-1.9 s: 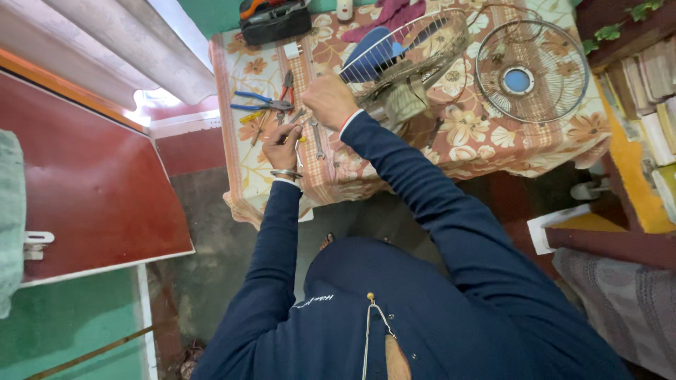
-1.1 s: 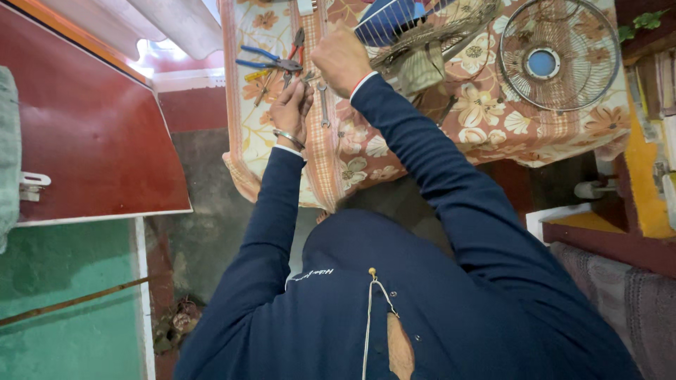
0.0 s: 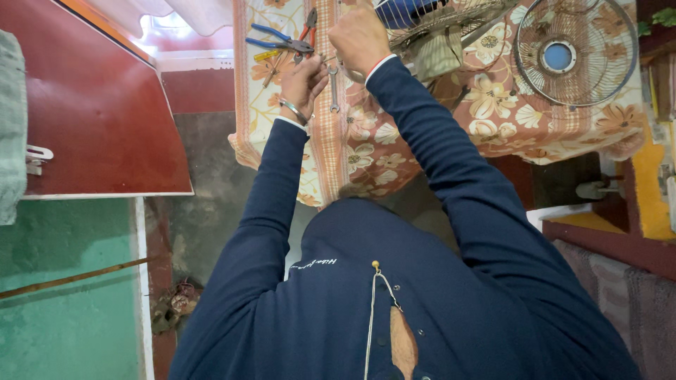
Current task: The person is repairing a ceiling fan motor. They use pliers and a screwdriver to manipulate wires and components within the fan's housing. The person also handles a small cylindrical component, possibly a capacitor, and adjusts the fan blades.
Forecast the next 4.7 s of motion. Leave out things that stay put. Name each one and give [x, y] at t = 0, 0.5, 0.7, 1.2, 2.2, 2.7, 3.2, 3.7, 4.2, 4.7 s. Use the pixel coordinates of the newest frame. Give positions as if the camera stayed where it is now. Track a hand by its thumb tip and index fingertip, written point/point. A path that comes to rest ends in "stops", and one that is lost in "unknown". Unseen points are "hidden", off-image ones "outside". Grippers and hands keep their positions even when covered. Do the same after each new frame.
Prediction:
table fan with blue blades: [435, 21] [438, 23] [437, 22] [441, 18] [475, 4] [472, 7] [473, 5] [469, 3] [465, 15] [463, 47]
left hand: [314, 62]/[318, 60] [319, 63]/[322, 65] [322, 64]/[322, 60] [318, 58]/[322, 56] [321, 57]/[325, 56] [325, 55]/[330, 60] [325, 55]/[331, 57] [331, 55]/[334, 51] [335, 54]/[336, 51] [331, 70]/[333, 66]
right hand: [343, 39]/[347, 43] [346, 36]/[349, 40] [344, 36]/[345, 40] [344, 32]/[345, 36] [342, 27]/[346, 32] [342, 28]/[346, 36] [338, 29]/[344, 36] [339, 30]/[343, 37] [340, 43]/[344, 44] [339, 63]/[338, 48]

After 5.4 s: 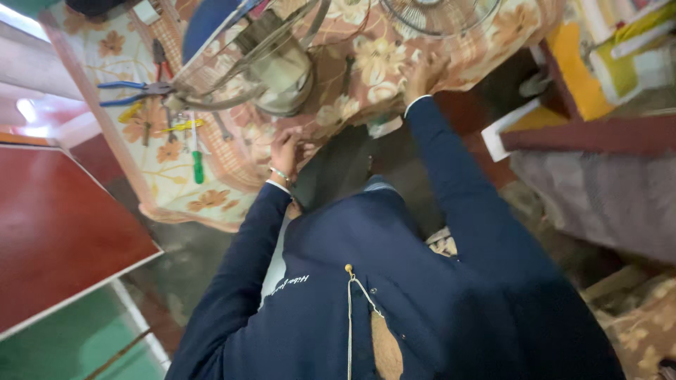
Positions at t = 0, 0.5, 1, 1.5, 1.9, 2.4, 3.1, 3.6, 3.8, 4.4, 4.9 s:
table fan with blue blades: [254, 53] [254, 53] [254, 53] [254, 53] [155, 106] [20, 162] [54, 139] [117, 108] [125, 111] [138, 115] [143, 117]
long thin metal bolt: hidden hidden [358, 58] [308, 41] hidden hidden hidden hidden hidden [263, 78] [257, 83]
left hand: [299, 135]/[302, 131] [357, 71]/[360, 61] [358, 57]/[355, 54] [315, 55]/[308, 40] [218, 63]/[170, 52] [169, 111]/[115, 88] [236, 85]/[196, 81] [234, 81]/[208, 87] [232, 79]/[209, 87] [228, 85]/[208, 85] [229, 85]/[215, 87]
right hand: [420, 46]/[428, 47] [446, 18]/[444, 21] [373, 61]/[367, 58] [318, 32]/[312, 31] outside [257, 57]/[255, 54] [246, 64]/[245, 61] [243, 69]/[243, 67] [245, 71]/[243, 67] [274, 78]/[273, 72] [270, 85]/[268, 80]

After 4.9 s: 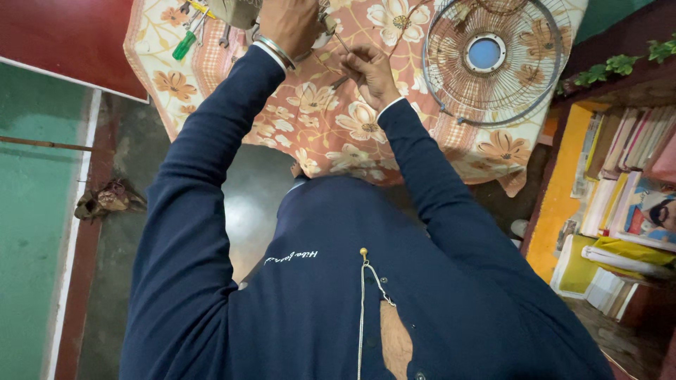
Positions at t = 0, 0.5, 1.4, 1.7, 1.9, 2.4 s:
table fan with blue blades: [243, 8] [243, 11] [243, 18] stops
left hand: [320, 24]/[308, 14] [324, 27]/[309, 13] [317, 26]/[307, 19] [315, 30]/[306, 18] [310, 32]/[303, 19] [314, 38]/[316, 17]
right hand: [351, 56]/[352, 50] [352, 53]/[351, 48] [341, 48]/[345, 44] [332, 40]/[350, 28] [332, 45]/[328, 10] [334, 44]/[322, 15]

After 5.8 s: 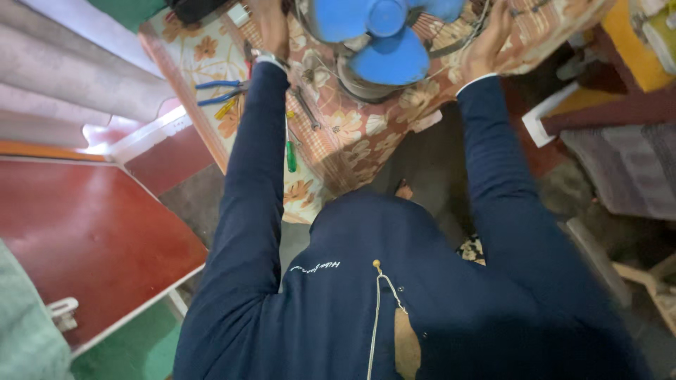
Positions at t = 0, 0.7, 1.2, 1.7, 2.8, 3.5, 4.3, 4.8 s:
table fan with blue blades: [387, 23] [379, 28] [386, 36] [383, 44] stops
left hand: [280, 0]/outside [300, 70]/[274, 58] [309, 76]/[279, 64] [267, 82]/[251, 72] [247, 62]/[247, 56] [257, 75]/[257, 76] [276, 75]/[275, 73] [286, 77]/[284, 77]
right hand: [504, 1]/outside outside outside [487, 31]/[501, 16] [326, 146]/[331, 138] stops

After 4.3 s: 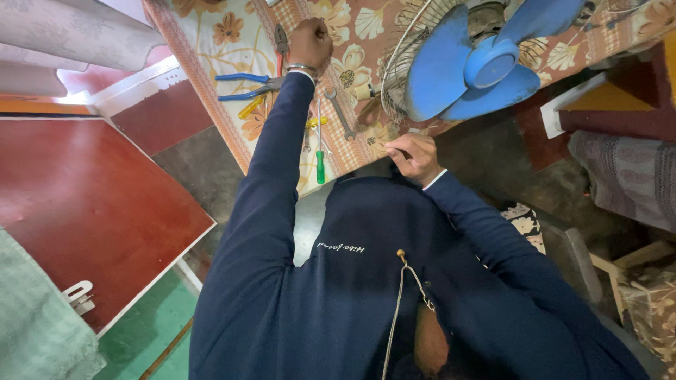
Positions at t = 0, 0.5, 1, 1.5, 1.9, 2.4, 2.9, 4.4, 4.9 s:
table fan with blue blades: [486, 61] [486, 61] [486, 61] [486, 61] [486, 61] [533, 16] [538, 16] [527, 11] [518, 46]
left hand: [322, 33]/[321, 31] [331, 36]/[328, 34] [327, 49]/[328, 56] [413, 113]/[413, 103] [422, 59]/[411, 54] outside [379, 23]/[376, 19] [373, 37]/[370, 24] [362, 71]/[366, 63]
right hand: [386, 148]/[390, 144] [385, 146]/[388, 143] [391, 131]/[390, 119] [413, 94]/[405, 91] [418, 79]/[412, 71] [415, 36]/[410, 26] [416, 28]/[413, 20] [443, 17]/[440, 6] [456, 106]/[449, 100]

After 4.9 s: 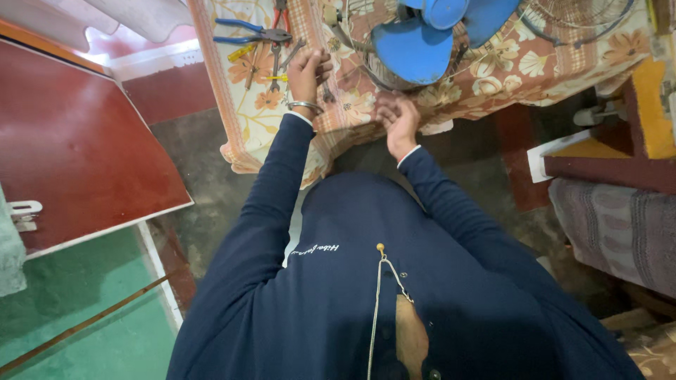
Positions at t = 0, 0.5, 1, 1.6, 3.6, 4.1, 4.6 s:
table fan with blue blades: [435, 19] [435, 19] [427, 39] [428, 43] [412, 41] [460, 41] [439, 43]
left hand: [317, 54]/[323, 51] [331, 97]/[332, 93] [337, 96]/[337, 93] [343, 88]/[342, 83] [299, 14]/[321, 14] [337, 16]/[337, 31] [339, 13]/[340, 33]
right hand: [400, 98]/[395, 92] [422, 96]/[415, 96] [430, 99]/[422, 105] [429, 106]/[422, 112] unknown

